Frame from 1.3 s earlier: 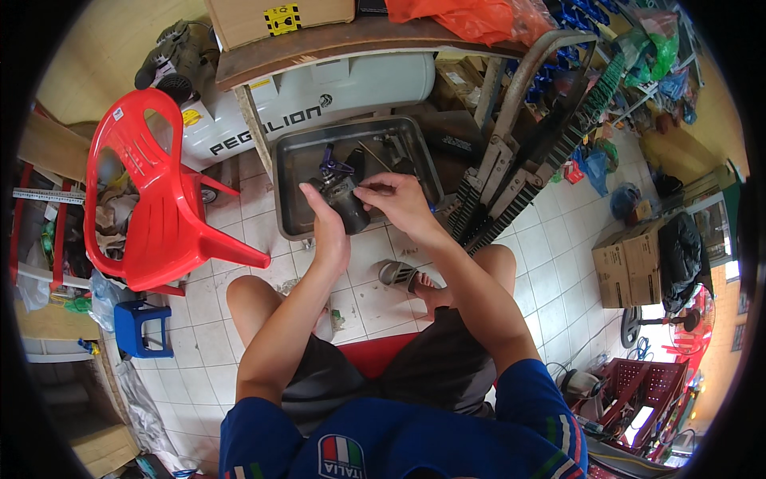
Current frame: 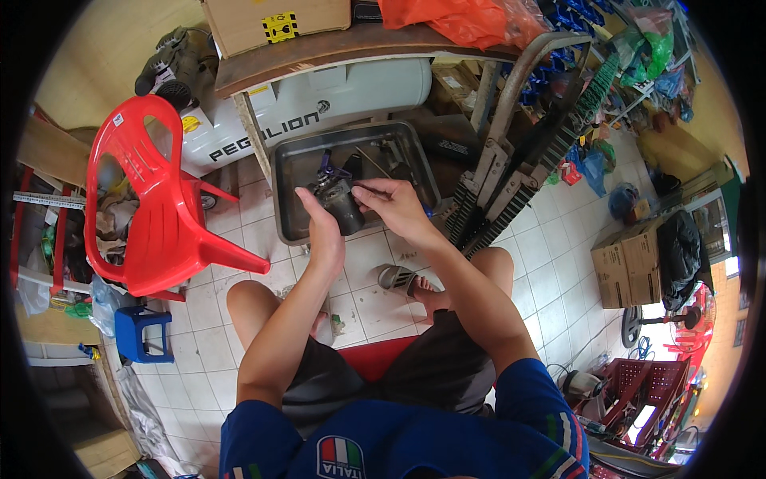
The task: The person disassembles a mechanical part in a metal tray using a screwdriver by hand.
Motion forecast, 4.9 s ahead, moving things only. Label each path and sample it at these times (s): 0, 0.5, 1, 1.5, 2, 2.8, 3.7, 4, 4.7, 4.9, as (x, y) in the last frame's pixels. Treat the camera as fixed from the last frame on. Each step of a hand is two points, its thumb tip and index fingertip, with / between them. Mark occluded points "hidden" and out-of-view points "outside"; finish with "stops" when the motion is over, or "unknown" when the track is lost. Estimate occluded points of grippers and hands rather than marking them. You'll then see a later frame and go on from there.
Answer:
dark cylindrical motor part: (339, 206) (339, 208) (334, 204) (313, 196) (259, 191) (223, 190) (238, 189) (239, 189) (251, 188) (272, 191)
left hand: (295, 190)/(337, 182) (294, 190)/(332, 180) (287, 188)/(329, 175) (253, 181)/(315, 176) (204, 188)/(264, 176) (171, 201)/(224, 172) (187, 192)/(240, 169) (188, 191)/(243, 167) (196, 190)/(253, 170) (215, 185)/(275, 172)
right hand: (356, 194)/(353, 189) (353, 197)/(354, 192) (348, 194)/(349, 191) (350, 180)/(349, 179) (360, 182)/(361, 179) (330, 194)/(331, 188) (322, 216)/(326, 209) (320, 217)/(322, 208) (345, 180)/(355, 182) (353, 173)/(357, 170)

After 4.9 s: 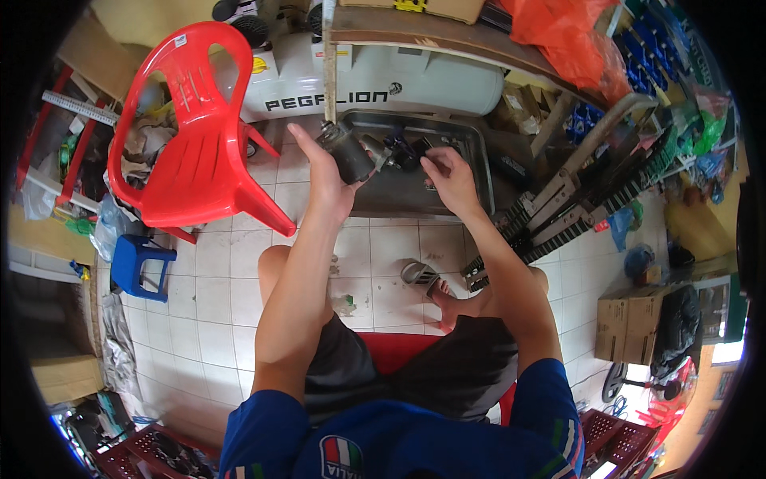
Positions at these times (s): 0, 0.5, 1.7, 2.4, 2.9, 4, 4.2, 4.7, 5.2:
dark cylindrical motor part: (347, 153) (402, 177) (382, 166) (353, 148) (346, 142) (335, 143) (332, 141) (325, 137) (320, 139)
long blue-handled screwdriver: hidden hidden (453, 180) (460, 139) (440, 152) (428, 157) (427, 155) (407, 155) (406, 152)
left hand: (288, 129)/(353, 136) (344, 143)/(414, 155) (372, 146)/(379, 150) (347, 136)/(345, 132) (358, 139)/(345, 133) (353, 137)/(340, 132) (348, 137)/(333, 130) (342, 133)/(327, 125) (339, 135)/(326, 129)
right hand: (424, 162)/(426, 159) (428, 164)/(427, 156) (454, 203)/(473, 191) (495, 163)/(491, 174) (486, 170)/(484, 182) (477, 178)/(470, 176) (480, 161)/(463, 172) (454, 174)/(450, 189) (460, 181)/(460, 166)

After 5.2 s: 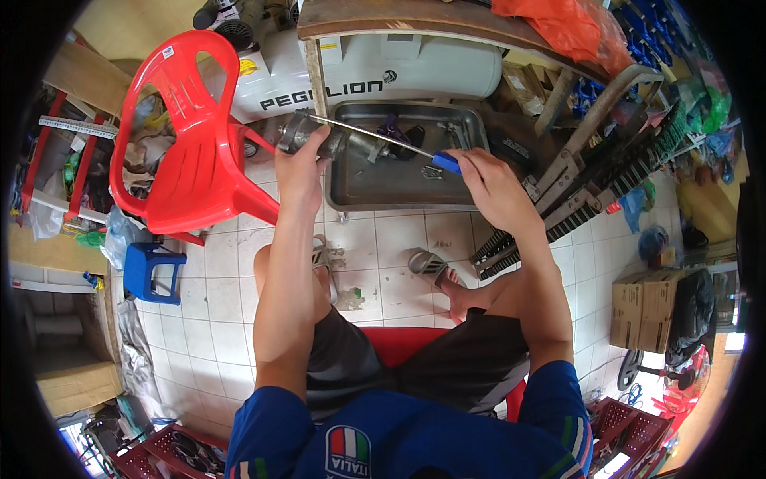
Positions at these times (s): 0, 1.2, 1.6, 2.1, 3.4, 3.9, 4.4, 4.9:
long blue-handled screwdriver: (393, 141) (392, 139) (391, 136) (395, 137) (407, 136) (407, 139) (407, 138) (411, 133)
right hand: (454, 168)/(454, 152) (489, 135)/(458, 137) (466, 141)/(472, 129) (473, 140)/(457, 144) (487, 133)/(466, 138) (485, 133)/(468, 143) (485, 130)/(466, 134) (490, 129)/(479, 123)

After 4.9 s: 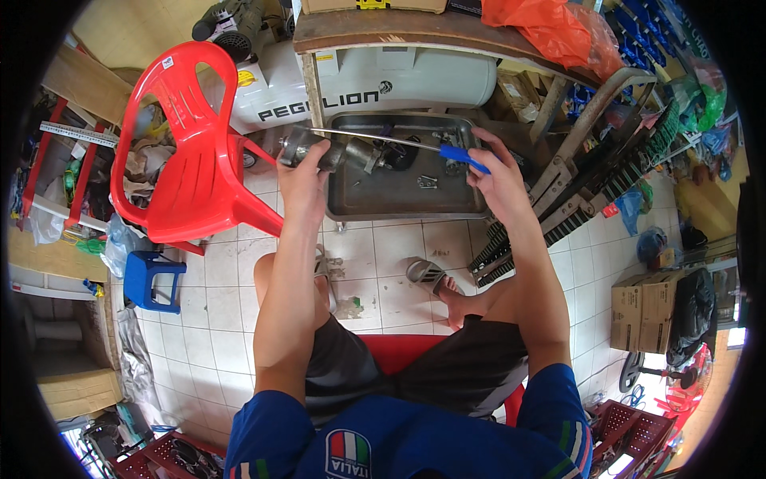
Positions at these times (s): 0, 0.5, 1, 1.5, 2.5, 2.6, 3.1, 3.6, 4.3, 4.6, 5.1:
right hand: (481, 137)/(471, 132) (483, 137)/(470, 135) (487, 136)/(471, 136) (476, 140)/(460, 145) (486, 141)/(475, 133) (491, 138)/(478, 130) (478, 145)/(466, 144) (483, 137)/(465, 147) (483, 142)/(471, 137) (486, 137)/(465, 148) (485, 141)/(469, 141)

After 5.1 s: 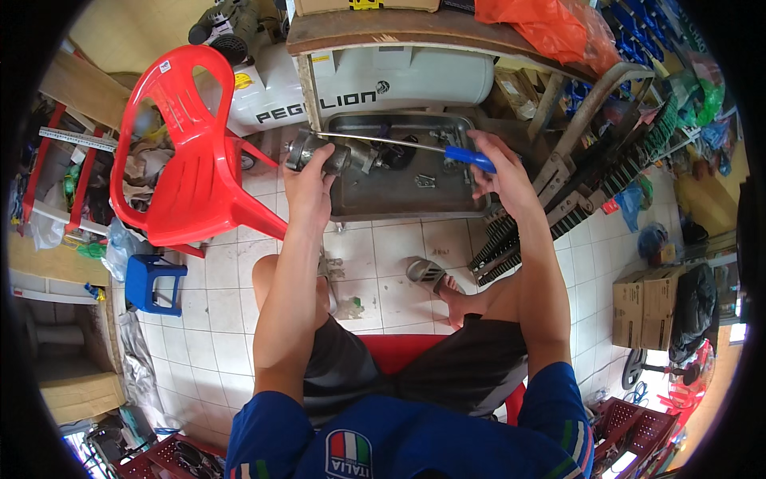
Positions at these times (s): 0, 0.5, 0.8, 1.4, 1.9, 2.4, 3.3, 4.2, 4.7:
left hand: (330, 148)/(315, 141) (327, 147)/(310, 140) (314, 141)/(305, 140) (276, 137)/(300, 133) (272, 139)/(302, 134) (265, 138)/(295, 132) (273, 143)/(303, 139) (276, 140)/(299, 141) (292, 137)/(295, 143)
right hand: (482, 139)/(467, 140) (481, 140)/(467, 141) (479, 143)/(469, 134) (486, 135)/(470, 138) (497, 130)/(459, 140) (477, 134)/(470, 127) (483, 148)/(468, 140) (484, 140)/(468, 131) (476, 143)/(459, 148)

